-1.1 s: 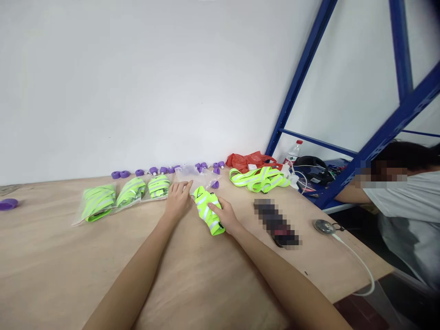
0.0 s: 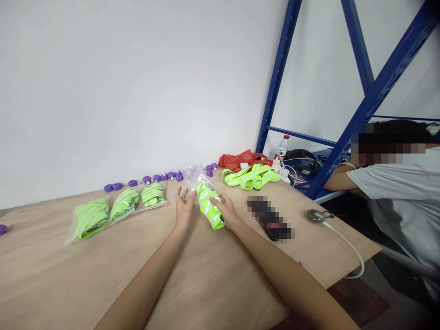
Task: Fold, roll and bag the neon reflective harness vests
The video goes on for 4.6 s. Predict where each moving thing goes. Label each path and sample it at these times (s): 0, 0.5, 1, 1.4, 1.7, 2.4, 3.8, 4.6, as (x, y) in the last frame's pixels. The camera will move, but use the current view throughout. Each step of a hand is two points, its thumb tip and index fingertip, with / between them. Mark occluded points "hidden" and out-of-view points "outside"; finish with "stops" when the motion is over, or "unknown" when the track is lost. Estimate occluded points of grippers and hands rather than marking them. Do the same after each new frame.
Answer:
rolled neon reflective vest: (210, 206) (209, 208) (209, 211) (208, 208) (196, 197) (193, 199) (192, 190) (183, 191)
clear zip bag with red seal: (196, 182) (191, 190) (197, 199) (194, 195) (186, 190) (184, 190) (191, 191) (184, 192)
left hand: (196, 192)/(186, 185) (210, 203)/(207, 198) (215, 210)/(214, 206) (215, 211)/(211, 204) (205, 201)/(201, 195) (197, 195)/(195, 190) (210, 205)/(208, 199) (200, 201)/(198, 198)
right hand: (209, 198)/(212, 196) (209, 200)/(213, 194) (208, 203)/(217, 189) (211, 198)/(214, 193) (213, 196)/(205, 196) (207, 202)/(208, 203) (209, 205)/(211, 204) (207, 202)/(205, 205)

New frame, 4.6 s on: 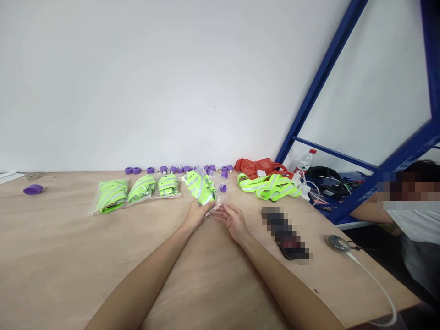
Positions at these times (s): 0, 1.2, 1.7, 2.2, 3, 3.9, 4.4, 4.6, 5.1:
rolled neon reflective vest: (200, 187) (220, 223) (216, 227) (216, 230) (217, 230) (217, 233) stops
clear zip bag with red seal: (201, 188) (220, 220) (216, 224) (216, 227) (217, 227) (217, 230) stops
left hand: (216, 201)/(213, 197) (211, 189)/(211, 198) (221, 199)/(219, 206) (221, 200)/(222, 203) (221, 200)/(222, 201) (225, 201)/(221, 206) (226, 201)/(223, 206) (227, 202)/(224, 207) (228, 204)/(228, 207)
right hand: (223, 203)/(220, 205) (227, 204)/(227, 193) (228, 201)/(223, 199) (225, 203)/(225, 205) (224, 202)/(220, 201) (223, 205)/(219, 200) (223, 205)/(222, 203) (223, 206)/(222, 202) (223, 205)/(224, 205)

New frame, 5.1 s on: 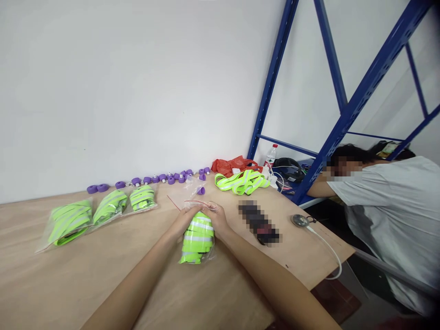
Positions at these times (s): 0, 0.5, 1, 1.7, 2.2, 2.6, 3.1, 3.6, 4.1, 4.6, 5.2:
rolled neon reflective vest: (197, 237) (193, 233) (195, 235) (194, 240) (191, 247) (185, 253) (183, 255) (180, 251) (175, 251) stops
clear zip bag with red seal: (197, 235) (193, 230) (195, 233) (193, 237) (191, 244) (187, 250) (185, 253) (181, 249) (176, 249) stops
left hand: (204, 205)/(205, 209) (195, 202)/(195, 207) (197, 206)/(197, 209) (200, 212)/(201, 212) (203, 217)/(203, 215) (201, 223)/(202, 222) (203, 226)/(205, 225) (198, 221)/(200, 221) (194, 220)/(194, 224) stops
right hand: (200, 207)/(201, 208) (207, 201)/(206, 206) (208, 201)/(208, 209) (206, 206)/(207, 209) (204, 210)/(205, 212) (203, 213)/(205, 215) (202, 218)/(203, 223) (208, 224)/(206, 217) (206, 226)/(207, 227) stops

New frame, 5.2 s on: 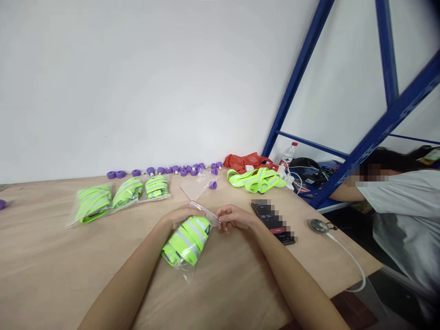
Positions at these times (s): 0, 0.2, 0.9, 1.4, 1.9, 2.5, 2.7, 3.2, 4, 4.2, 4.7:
rolled neon reflective vest: (186, 241) (188, 239) (197, 201) (178, 185) (184, 186) (187, 187) (184, 187) (186, 187) (187, 188) (185, 188) (184, 189)
clear zip bag with red seal: (188, 239) (189, 237) (197, 197) (178, 182) (184, 182) (187, 183) (184, 185) (186, 185) (187, 186) (185, 186) (184, 187)
left hand: (207, 215)/(206, 218) (207, 212)/(205, 215) (200, 173)/(201, 175) (172, 157)/(179, 157) (170, 156)/(165, 168) (159, 160)/(158, 164) (158, 158)/(154, 170) (171, 159)/(174, 155) (162, 161)/(174, 161) (161, 159)/(175, 156) (173, 158)/(174, 159)
right hand: (219, 221)/(217, 220) (218, 215)/(220, 214) (211, 175)/(213, 177) (193, 151)/(192, 160) (206, 148)/(200, 156) (216, 148)/(211, 157) (208, 150)/(204, 158) (200, 153)/(196, 158) (208, 150)/(202, 162) (199, 153)/(192, 154) (191, 154)/(187, 158)

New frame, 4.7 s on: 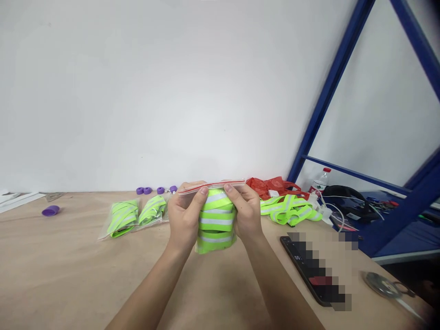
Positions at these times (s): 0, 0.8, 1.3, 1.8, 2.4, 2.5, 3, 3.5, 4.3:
rolled neon reflective vest: (217, 220) (225, 221) (224, 221) (225, 221) (227, 217) (226, 218) (225, 221) (231, 222) (234, 219)
clear zip bag with red seal: (217, 217) (226, 219) (225, 218) (226, 219) (228, 215) (227, 215) (226, 218) (232, 219) (235, 217)
left hand: (207, 187)/(208, 187) (212, 190)/(212, 189) (210, 189)/(213, 191) (210, 189)/(214, 194) (201, 188)/(201, 192) (199, 188)/(199, 194) (209, 189)/(210, 185) stops
right hand: (225, 184)/(220, 186) (222, 187)/(219, 188) (221, 188)/(216, 188) (219, 189)/(215, 191) (228, 183)/(224, 187) (227, 182)/(223, 187) (228, 184)/(224, 187) (219, 190)/(218, 191) (225, 182)/(219, 185)

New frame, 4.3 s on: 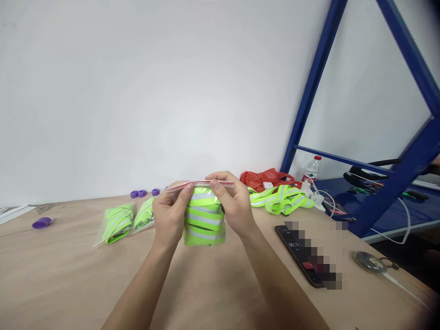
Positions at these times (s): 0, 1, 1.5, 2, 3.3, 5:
rolled neon reflective vest: hidden (202, 228) (189, 193) (197, 196) stops
clear zip bag with red seal: hidden (201, 224) (189, 195) (197, 196) stops
loose neon reflective harness vest: (283, 199) (283, 199) (283, 199) (286, 199) (247, 205) (188, 256)
left hand: (192, 184)/(196, 184) (194, 212)/(190, 219) (188, 200)/(186, 192) (191, 202)/(192, 203) (242, 232)/(227, 182) (89, 198)/(90, 210)
right hand: (211, 178)/(206, 182) (213, 182)/(213, 177) (223, 175)/(222, 174) (247, 200)/(257, 194) (293, 175)/(267, 190) (285, 161)/(275, 178)

